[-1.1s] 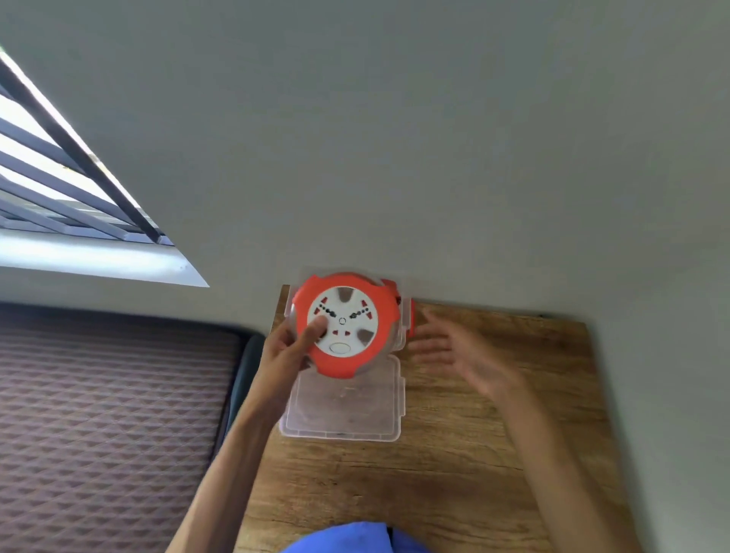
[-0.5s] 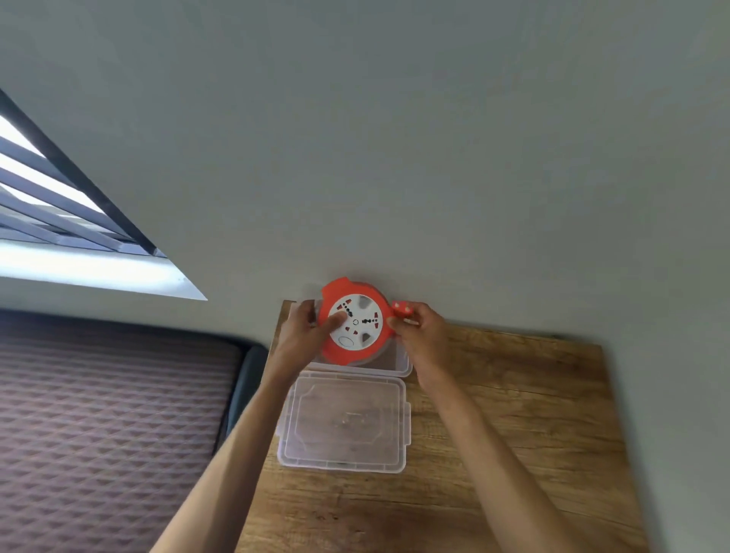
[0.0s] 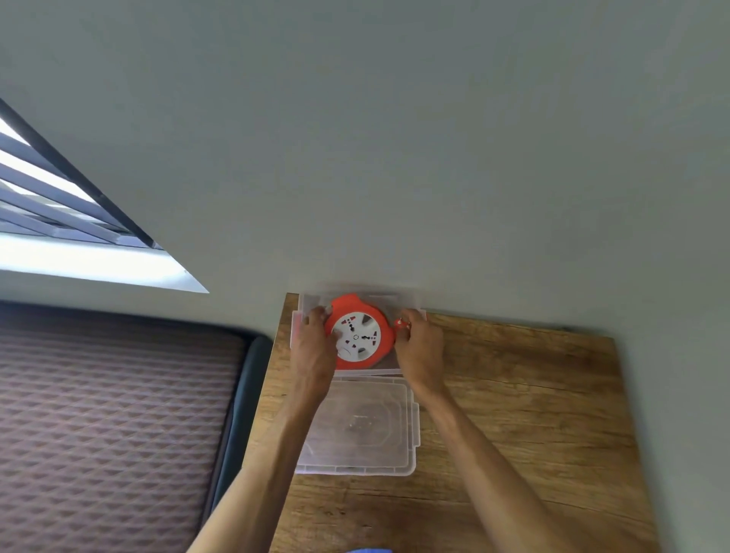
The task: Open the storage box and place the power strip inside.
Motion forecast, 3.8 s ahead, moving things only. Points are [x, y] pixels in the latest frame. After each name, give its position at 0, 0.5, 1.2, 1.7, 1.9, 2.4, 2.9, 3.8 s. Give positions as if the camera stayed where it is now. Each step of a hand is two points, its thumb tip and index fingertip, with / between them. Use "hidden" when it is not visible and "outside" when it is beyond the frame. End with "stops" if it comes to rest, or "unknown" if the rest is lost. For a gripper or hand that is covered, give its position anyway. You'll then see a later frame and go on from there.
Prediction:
clear plastic storage box lid: [357, 425] [357, 425] [362, 420] [360, 332] [359, 332] [360, 331] [358, 327] [366, 344]
left hand: [335, 329]/[324, 308] [276, 389]/[272, 384] [292, 428]/[282, 405] [292, 323]/[287, 320] [296, 319]/[290, 319] [300, 319]/[307, 334] [297, 298]/[299, 316] [330, 319]/[315, 290]
right hand: [401, 324]/[401, 311] [437, 402]/[434, 399] [442, 438]/[441, 404] [424, 320]/[424, 329] [419, 318]/[424, 335] [412, 324]/[417, 331] [416, 318]/[420, 331] [431, 311]/[443, 294]

